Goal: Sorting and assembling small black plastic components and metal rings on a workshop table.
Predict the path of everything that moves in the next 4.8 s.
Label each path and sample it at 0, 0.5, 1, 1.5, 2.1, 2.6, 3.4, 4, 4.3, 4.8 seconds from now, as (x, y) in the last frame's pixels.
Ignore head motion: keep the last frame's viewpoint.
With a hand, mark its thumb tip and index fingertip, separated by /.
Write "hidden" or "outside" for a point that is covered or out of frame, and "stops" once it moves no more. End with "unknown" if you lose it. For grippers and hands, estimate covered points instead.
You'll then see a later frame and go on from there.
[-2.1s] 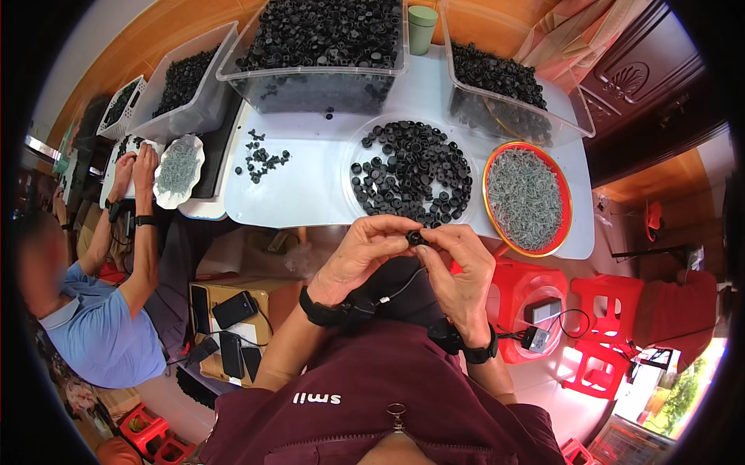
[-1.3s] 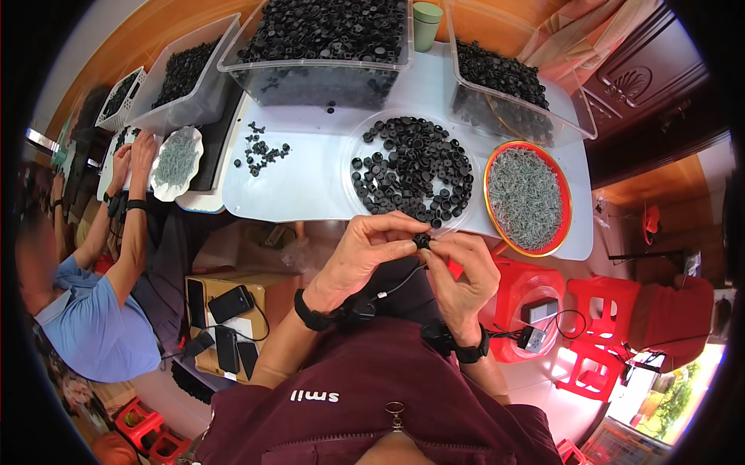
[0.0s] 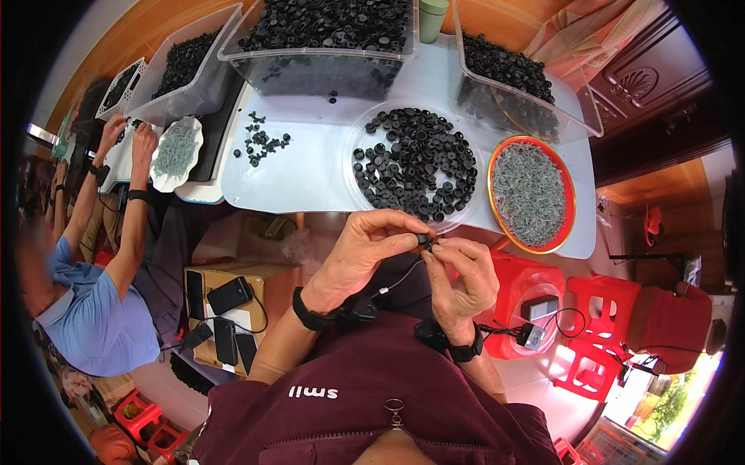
left hand: (414, 242)/(423, 229) (410, 244)/(419, 228) (409, 242)/(418, 227) (408, 242)/(417, 228) (411, 241)/(420, 229) (411, 246)/(422, 231) (411, 245)/(426, 229) (416, 250)/(425, 237) (422, 251)/(429, 238) (411, 231)/(413, 206)
right hand: (427, 251)/(439, 247) (424, 250)/(434, 248) (421, 252)/(431, 248) (419, 251)/(427, 246) (419, 248)/(427, 243) (421, 247)/(429, 234) (421, 250)/(430, 235) (421, 254)/(428, 242) (423, 253)/(431, 241) (431, 230)/(437, 214)

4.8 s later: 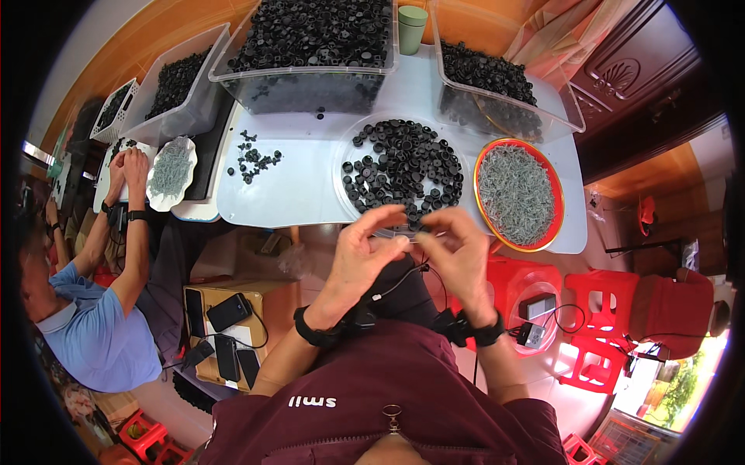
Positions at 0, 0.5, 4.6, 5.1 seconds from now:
left hand: (402, 238)/(403, 213) (362, 229)/(369, 220) unknown
right hand: (422, 236)/(427, 220) (449, 174)/(450, 165) (438, 166)/(435, 159) (422, 174)/(425, 167)

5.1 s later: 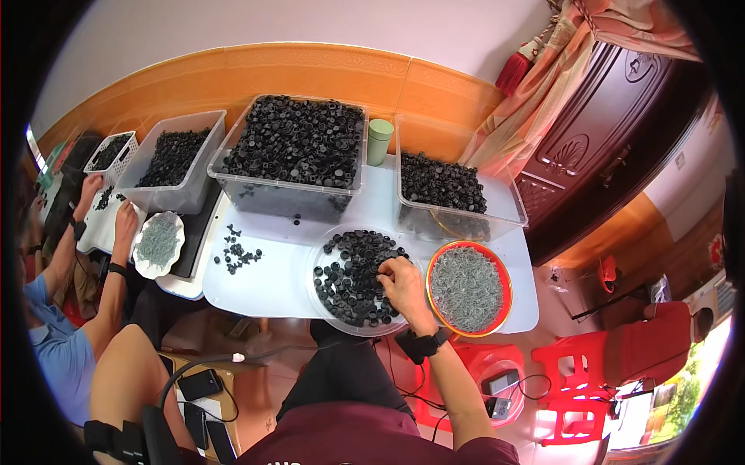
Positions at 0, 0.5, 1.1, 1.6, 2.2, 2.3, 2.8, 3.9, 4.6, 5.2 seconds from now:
small black plastic insert: hidden (387, 287) (380, 333) (371, 321) (361, 316) (360, 316) (355, 318) (350, 320) (364, 322) (364, 327)
right hand: (380, 277)/(383, 270) (399, 294)/(399, 284) (385, 334)/(389, 329) (460, 298)/(465, 289) (476, 284)/(474, 283) (477, 283)/(475, 281) (476, 282)/(475, 278) (473, 284)/(476, 282) (379, 327)/(377, 320) (373, 331)/(372, 327)

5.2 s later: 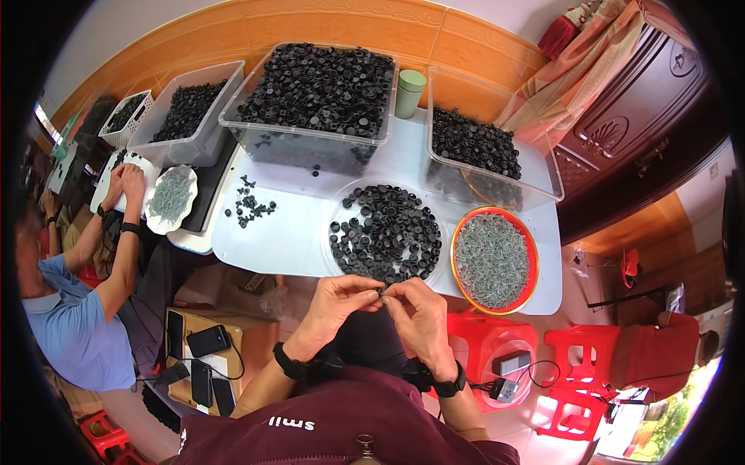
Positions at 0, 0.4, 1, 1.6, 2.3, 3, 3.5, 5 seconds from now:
small black plastic insert: (381, 292) (382, 302) (388, 304) (423, 296) (410, 295) (389, 296) (389, 295) hidden
black round plastic cap: hidden hidden hidden hidden (383, 285) (384, 292) (386, 293) (390, 306)
left hand: (373, 293)/(380, 284) (375, 302)/(384, 295) (379, 303)/(388, 296) (385, 285)/(388, 271) (375, 290)/(384, 275) (376, 293)/(385, 282) (378, 295)/(387, 284) (378, 307)/(386, 294)
right hand: (389, 297)/(389, 293) (390, 309)/(394, 303) (392, 311)/(396, 303) (419, 305)/(427, 291) (408, 303)/(414, 286) (393, 303)/(396, 291) (393, 302)/(396, 291) (393, 313)/(399, 311)

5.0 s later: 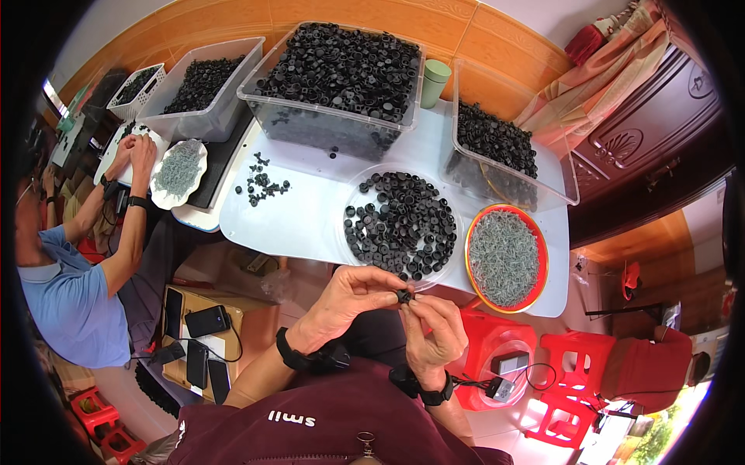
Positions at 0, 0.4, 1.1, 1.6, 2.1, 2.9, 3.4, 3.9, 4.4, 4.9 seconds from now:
right hand: (406, 304)/(414, 302) (404, 305)/(412, 302) (403, 309)/(406, 307) (402, 310)/(406, 307) (401, 309)/(411, 300) (397, 306)/(407, 291) (395, 305)/(408, 293) (399, 306)/(411, 297) (399, 301)/(409, 293) (396, 302)/(406, 285)

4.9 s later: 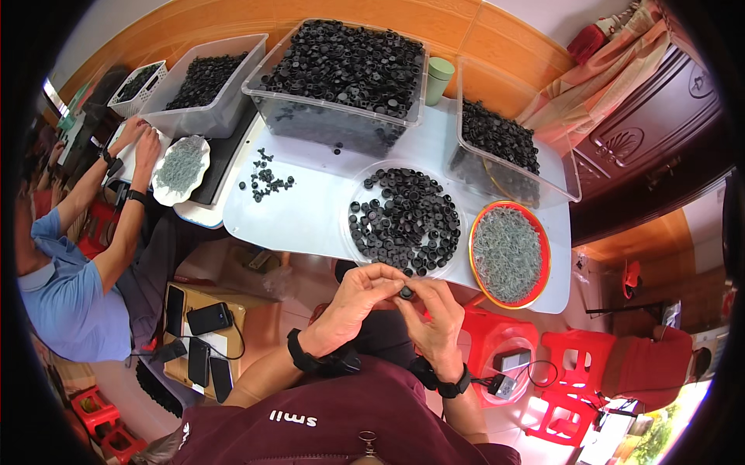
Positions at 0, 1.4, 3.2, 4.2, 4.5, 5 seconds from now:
small black plastic insert: hidden hidden hidden hidden (385, 239) (388, 258)
right hand: (401, 298)/(411, 280) (410, 295)/(421, 282) (398, 230)/(397, 217) (398, 228)/(396, 218) (399, 240)/(403, 225) (439, 266)/(446, 259)

